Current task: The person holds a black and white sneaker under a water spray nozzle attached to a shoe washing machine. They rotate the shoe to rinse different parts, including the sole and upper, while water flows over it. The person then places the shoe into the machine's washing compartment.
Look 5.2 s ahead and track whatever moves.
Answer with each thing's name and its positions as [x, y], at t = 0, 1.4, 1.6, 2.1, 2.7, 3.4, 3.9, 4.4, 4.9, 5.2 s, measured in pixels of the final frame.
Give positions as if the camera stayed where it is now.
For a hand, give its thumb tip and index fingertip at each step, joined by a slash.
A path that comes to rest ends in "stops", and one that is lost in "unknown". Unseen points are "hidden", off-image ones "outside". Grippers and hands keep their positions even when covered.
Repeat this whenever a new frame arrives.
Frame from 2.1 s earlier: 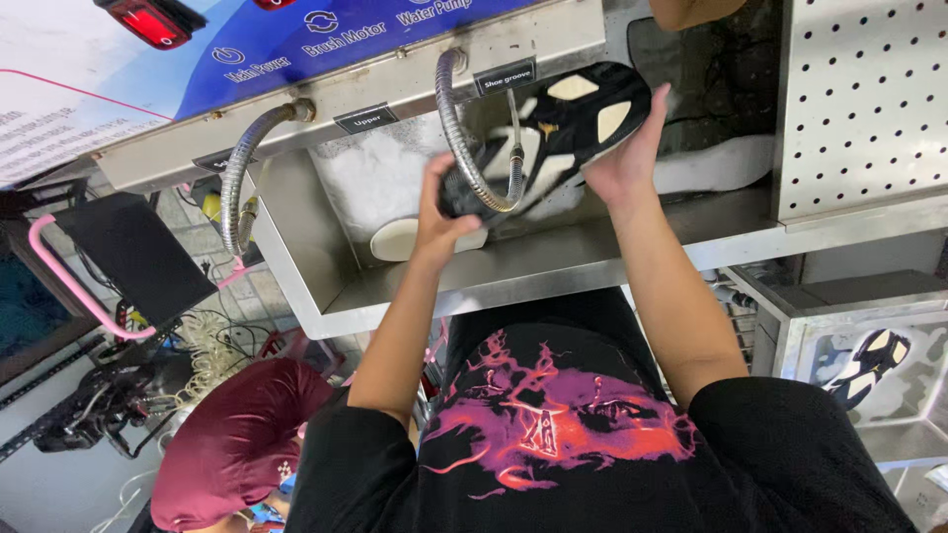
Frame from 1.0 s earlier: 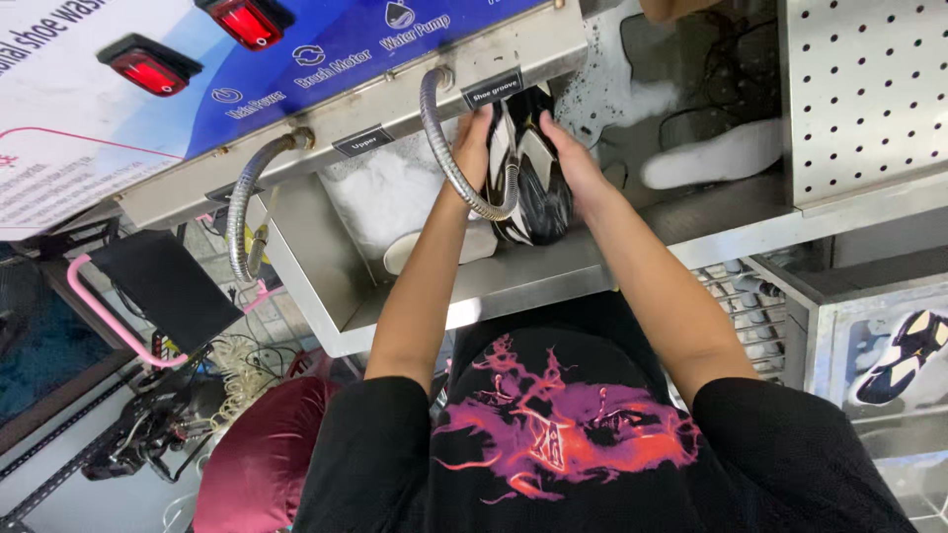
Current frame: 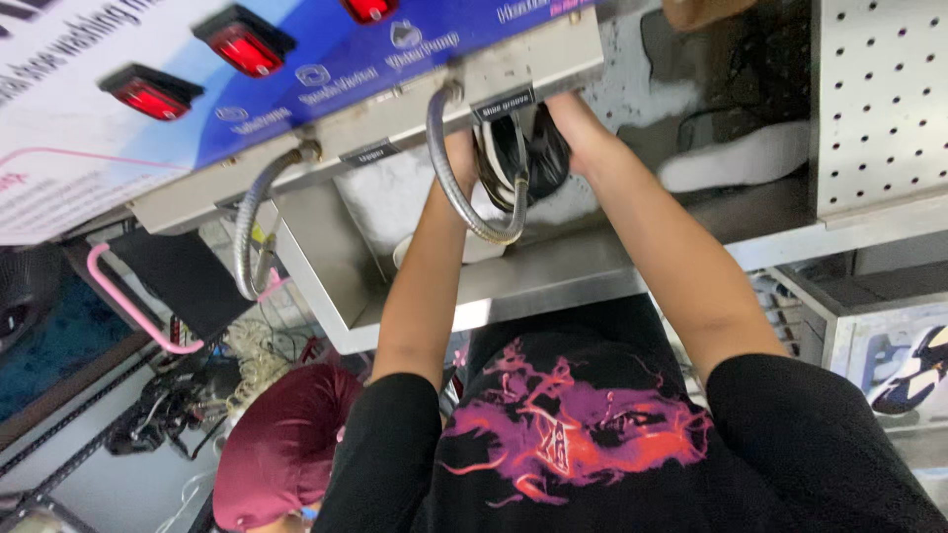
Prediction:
black and white sneaker: [518, 141] [557, 128] [556, 125] [548, 140] [553, 134] [549, 126] [552, 128] [545, 165] [556, 103] [567, 115]
left hand: [455, 77]/[467, 60] [460, 92]/[479, 80] [455, 95]/[474, 79] [458, 114]/[471, 95] [461, 104]/[474, 85] [447, 93]/[470, 73] [451, 99]/[469, 80] [461, 148]/[477, 129] [413, 72]/[435, 42] [445, 62]/[455, 44]
right hand: [533, 71]/[509, 81] [554, 134]/[593, 68] [554, 137]/[594, 71] [560, 189]/[634, 122] [499, 197]/[501, 186] [553, 143]/[588, 66] [556, 129]/[585, 62] [584, 231]/[619, 146] [583, 129]/[609, 38] [579, 130]/[617, 46]

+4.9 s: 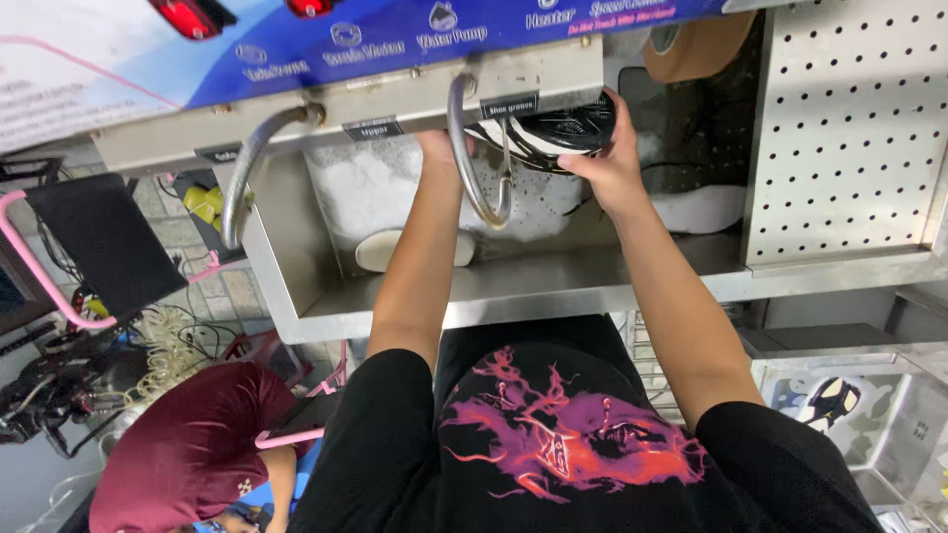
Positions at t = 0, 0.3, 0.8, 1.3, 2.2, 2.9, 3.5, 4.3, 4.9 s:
black and white sneaker: [536, 133] [545, 145] [535, 161] [540, 164] [515, 164] [519, 162] [518, 171] [506, 170] [518, 166]
left hand: [406, 79]/[431, 57] [438, 76]/[450, 62] [407, 98]/[436, 80] [416, 100]/[440, 84] [423, 67]/[443, 58] [429, 100]/[469, 85] [446, 90]/[481, 86] [428, 101]/[459, 92] [429, 99]/[455, 88]
right hand: [559, 160]/[591, 85] [555, 159]/[596, 93] [534, 167]/[567, 119] [532, 163]/[563, 116] [490, 189]/[562, 130] [511, 193]/[501, 191] [509, 214]/[560, 163] [481, 180]/[527, 135] [499, 173]/[545, 118]

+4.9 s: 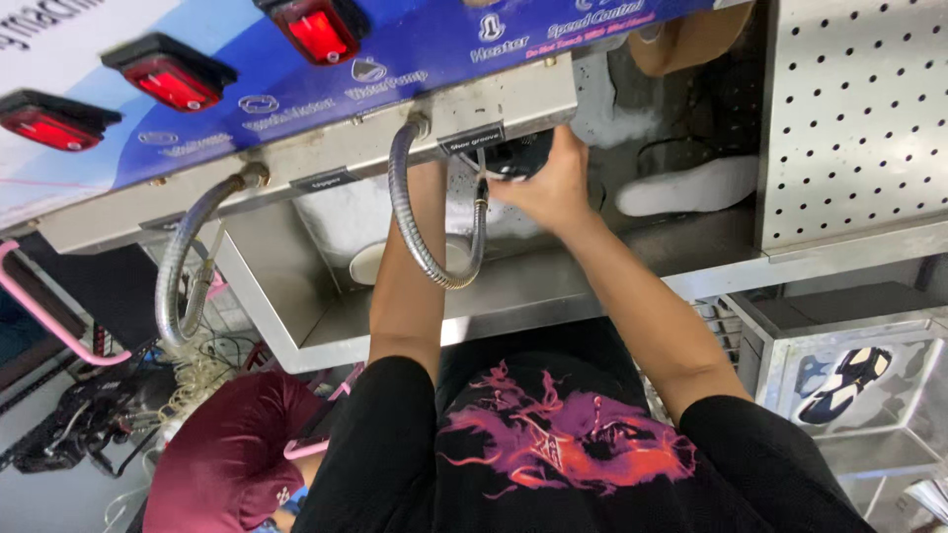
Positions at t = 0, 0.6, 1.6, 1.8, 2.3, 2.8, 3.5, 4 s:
black and white sneaker: [507, 157] [512, 153] [501, 152] [496, 151] [522, 153] [542, 146] [527, 162] [511, 154]
left hand: [405, 92]/[431, 76] [411, 73]/[434, 55] [406, 76]/[429, 66] [404, 83]/[425, 72] [417, 81]/[437, 72] [433, 88]/[450, 79] [400, 101]/[425, 87] [377, 110]/[403, 89]
right hand: [485, 172]/[527, 108] [495, 180]/[538, 109] [469, 178]/[518, 114] [465, 181]/[519, 118] [507, 187]/[555, 123] [534, 159]/[572, 108] [531, 204]/[580, 116] [506, 166]/[521, 109]

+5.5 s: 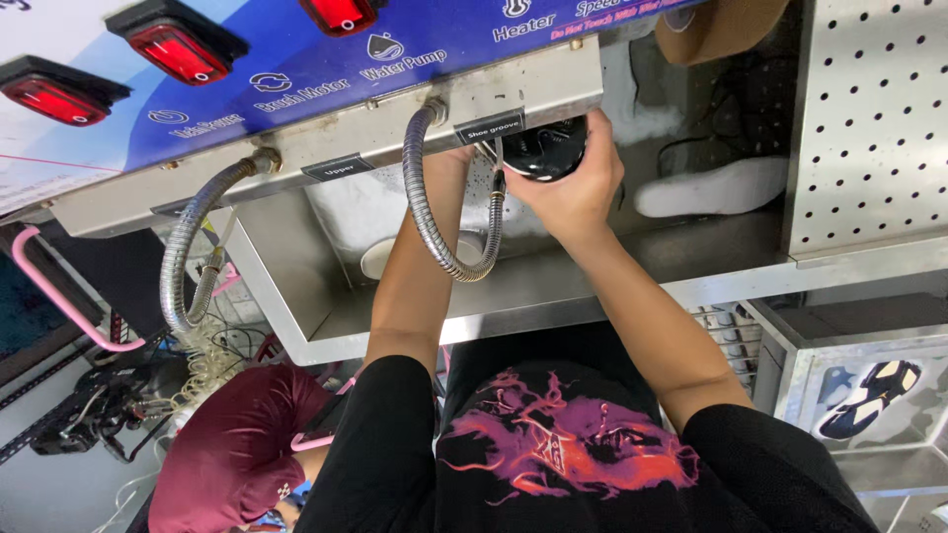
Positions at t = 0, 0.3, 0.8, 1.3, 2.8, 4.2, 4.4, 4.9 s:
black and white sneaker: [530, 148] [538, 158] [556, 142] [536, 148] [478, 148] [449, 153] [457, 152] [458, 148]
left hand: [434, 68]/[457, 48] [470, 58]/[497, 46] [453, 76]/[481, 60] [421, 91]/[448, 73] [377, 156]/[379, 126] [362, 179]/[361, 142] stops
right hand: [508, 160]/[582, 101] [511, 172]/[587, 119] [536, 161]/[599, 73] [507, 160]/[554, 112] [522, 181]/[545, 80] [514, 151]/[530, 84] [524, 156]/[541, 88] [519, 143]/[540, 97]

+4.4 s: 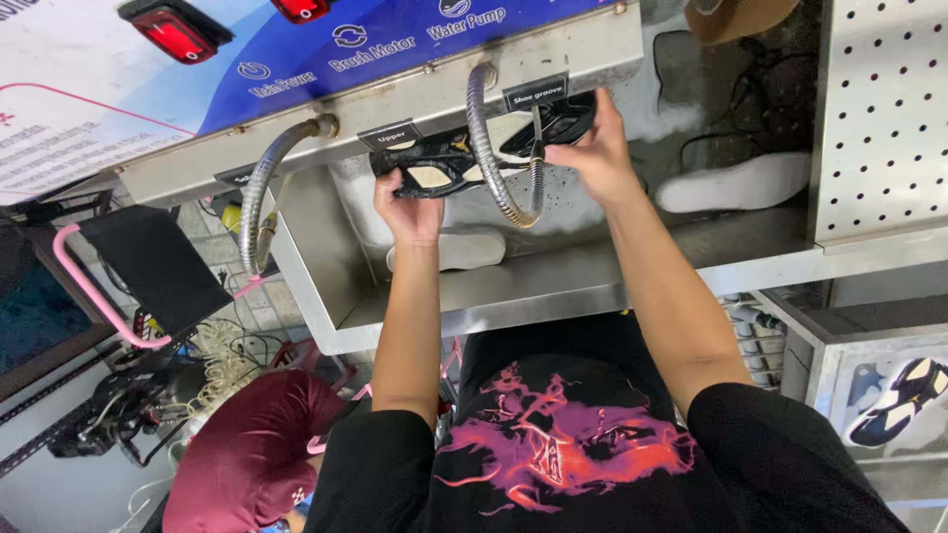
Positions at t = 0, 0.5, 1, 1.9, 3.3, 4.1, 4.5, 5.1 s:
black and white sneaker: [481, 151] [483, 147] [450, 170] [458, 166] [456, 165] [477, 159] [486, 157] [447, 174]
left hand: [394, 174]/[397, 142] [388, 171]/[394, 139] [359, 193]/[362, 153] [367, 180]/[371, 145] [359, 176]/[363, 147] [377, 170]/[378, 145] [388, 166]/[388, 139] [347, 185]/[348, 150]
right hand: [546, 154]/[563, 89] [542, 141]/[562, 98] [512, 164]/[528, 119] [517, 160]/[535, 121] [509, 156]/[526, 124] [531, 148]/[541, 115] [543, 147]/[560, 106] [499, 166]/[515, 132]

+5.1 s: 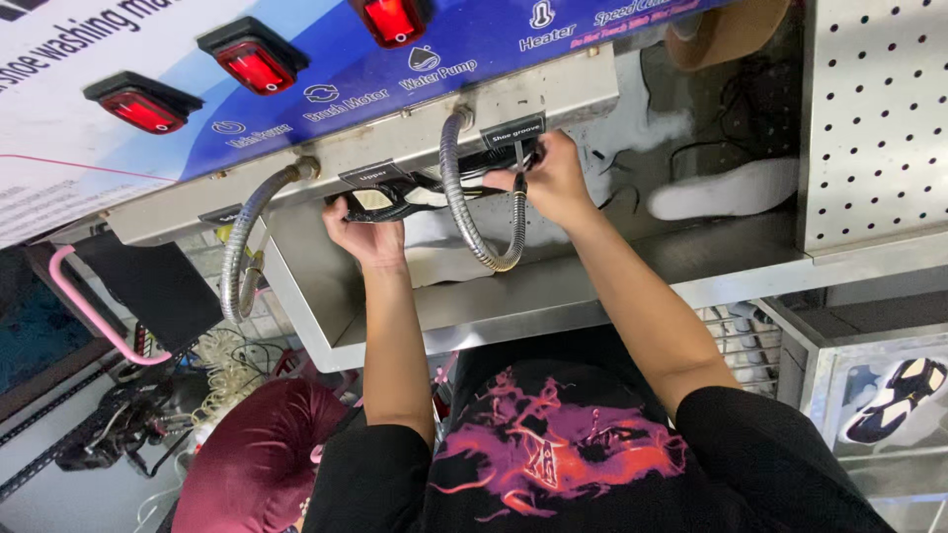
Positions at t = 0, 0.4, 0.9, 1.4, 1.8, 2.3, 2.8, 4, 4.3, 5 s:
black and white sneaker: [437, 187] [487, 164] [503, 184] [525, 207] [554, 196] [569, 194] [584, 199] [572, 183] [589, 157] [591, 180]
left hand: [338, 201]/[338, 166] [384, 172]/[386, 146] [408, 213]/[422, 165] [462, 251]/[462, 201] [477, 109]/[489, 94] [503, 110]/[492, 94] [502, 108]/[498, 94] [483, 123]/[491, 103] [489, 88]/[485, 75] [480, 92]/[499, 85]
right hand: [489, 178]/[504, 143] [539, 157]/[560, 112] [557, 225]/[594, 117] [571, 23]/[535, 18] [564, 13]/[533, 14] [568, 41]/[542, 45] [560, 90]/[537, 96] [623, 180]/[602, 138] [588, 230]/[654, 132] [586, 269]/[658, 177]

